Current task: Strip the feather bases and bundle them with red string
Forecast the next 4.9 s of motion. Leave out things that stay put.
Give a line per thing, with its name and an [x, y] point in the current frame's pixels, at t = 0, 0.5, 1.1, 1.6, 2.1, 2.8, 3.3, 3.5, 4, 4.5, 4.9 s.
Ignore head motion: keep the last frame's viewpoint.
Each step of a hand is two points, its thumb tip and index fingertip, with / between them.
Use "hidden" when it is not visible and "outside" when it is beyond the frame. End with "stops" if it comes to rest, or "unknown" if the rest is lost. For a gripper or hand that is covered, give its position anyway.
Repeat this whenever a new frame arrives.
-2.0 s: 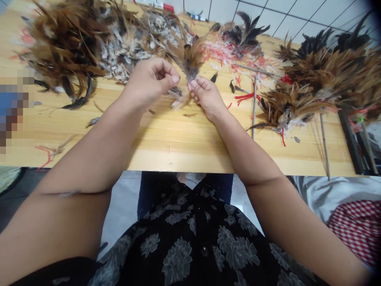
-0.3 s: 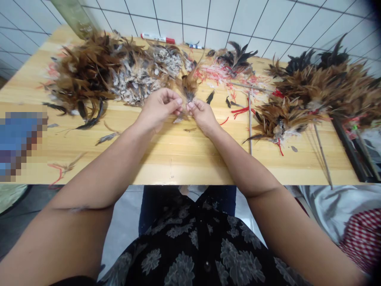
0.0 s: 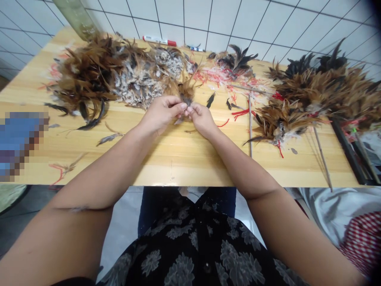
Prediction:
small bunch of brown feathers: [185, 91] [172, 88] [172, 89] [182, 92] [183, 89] [200, 80] [198, 82] [198, 82] [196, 84] [187, 92] [189, 90]
single brown feather: hidden hidden hidden hidden hidden [170, 99] [172, 92] [174, 95] [178, 97] hidden hidden
left hand: [191, 105]/[185, 110] [187, 95]/[175, 103] [188, 96]/[174, 106] [195, 104]/[178, 109] [195, 103]/[183, 101] [170, 107]/[164, 109] [181, 92]/[168, 97] [184, 98]/[172, 102] [196, 102]/[182, 103] unknown
right hand: [178, 105]/[186, 115] [172, 106]/[180, 116] [169, 103]/[180, 114] [168, 109]/[183, 116] unknown

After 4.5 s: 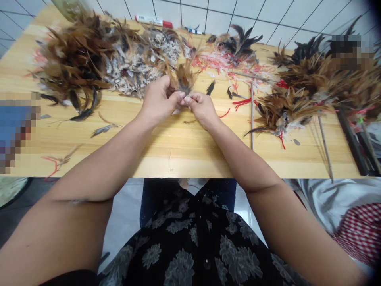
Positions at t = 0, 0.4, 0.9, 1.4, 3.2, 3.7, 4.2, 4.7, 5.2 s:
small bunch of brown feathers: [185, 79] [187, 77] [181, 77] [182, 76] [193, 69] [198, 66] [199, 66] [188, 76] [183, 78]
right hand: [173, 95]/[183, 104] [179, 91]/[185, 103] [170, 92]/[182, 106] [171, 90]/[181, 103] [187, 80]/[191, 99] [190, 77]/[192, 97] [193, 80]/[194, 95] [188, 89]/[191, 101] [182, 93]/[186, 104]

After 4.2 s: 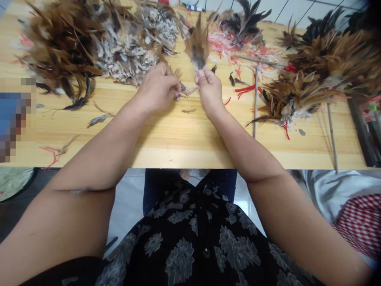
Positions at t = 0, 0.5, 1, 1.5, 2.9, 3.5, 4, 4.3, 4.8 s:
small bunch of brown feathers: [198, 48] [186, 60] [182, 63] [190, 52] [178, 62] [183, 57] [203, 47] [199, 48] [185, 60]
left hand: [180, 93]/[183, 94] [183, 86]/[183, 86] [181, 87]/[185, 87] [166, 69]/[168, 66] [196, 75]/[188, 74] [188, 78]/[178, 75] [194, 96]/[196, 93] [188, 90]/[190, 88] [184, 88]/[185, 84]
right hand: [193, 65]/[194, 83] [188, 75]/[190, 89] [181, 81]/[185, 92] [186, 72]/[188, 85] [179, 77]/[183, 91] [180, 74]/[181, 89] [196, 67]/[194, 81] [194, 66]/[195, 82] [188, 79]/[188, 90]

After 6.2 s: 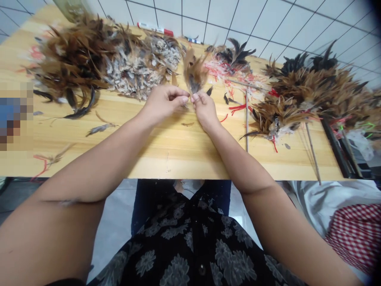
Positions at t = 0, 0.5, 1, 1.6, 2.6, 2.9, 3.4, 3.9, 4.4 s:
small bunch of brown feathers: [194, 75] [182, 80] [176, 78] [179, 80] [194, 72] [182, 80] [184, 85] [189, 75] [183, 81]
left hand: [189, 99]/[185, 98] [192, 97]/[183, 99] [192, 93]/[176, 97] [196, 92]/[179, 96] [183, 102]/[177, 98] [184, 105]/[181, 101] [189, 100]/[179, 103] [184, 92]/[175, 96] [189, 96]/[179, 101]
right hand: [186, 90]/[188, 102] [174, 97]/[184, 110] [164, 91]/[182, 107] [168, 90]/[185, 105] [189, 88]/[191, 102] [182, 96]/[188, 106] [178, 103]/[179, 110] [183, 91]/[185, 102] [172, 97]/[183, 110]

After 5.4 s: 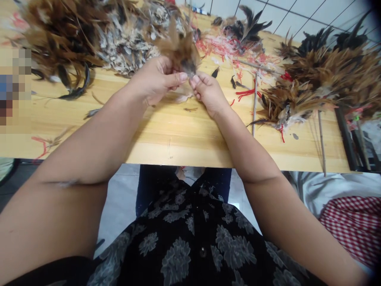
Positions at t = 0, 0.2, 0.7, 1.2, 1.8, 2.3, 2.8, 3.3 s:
small bunch of brown feathers: [183, 54] [200, 45] [193, 53] [188, 59] [187, 59] [189, 56] [180, 57] [178, 54]
left hand: [196, 83]/[183, 80] [188, 103]/[183, 96] [189, 88]/[183, 85] [186, 84]/[181, 81] [182, 83]/[181, 71] [192, 82]/[190, 85] [198, 79]/[183, 82] [199, 82]/[184, 77]
right hand: [182, 73]/[192, 84] [198, 66]/[203, 76] [194, 71]/[195, 86] [187, 75]/[194, 89] [185, 78]/[188, 90] [186, 76]/[194, 87] [176, 83]/[187, 93] [171, 71]/[186, 87]

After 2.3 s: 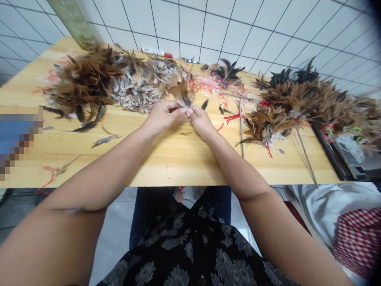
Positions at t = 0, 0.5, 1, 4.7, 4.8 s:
small bunch of brown feathers: [183, 93] [176, 95] [174, 94] [239, 93] [237, 94]
left hand: [186, 111]/[184, 114] [191, 110]/[179, 112] [191, 114]/[179, 109] [200, 94]/[188, 88] [200, 96]/[188, 90]
right hand: [181, 107]/[188, 115] [173, 113]/[182, 120] [168, 104]/[181, 116] [232, 105]/[234, 114] [234, 107]/[233, 115]

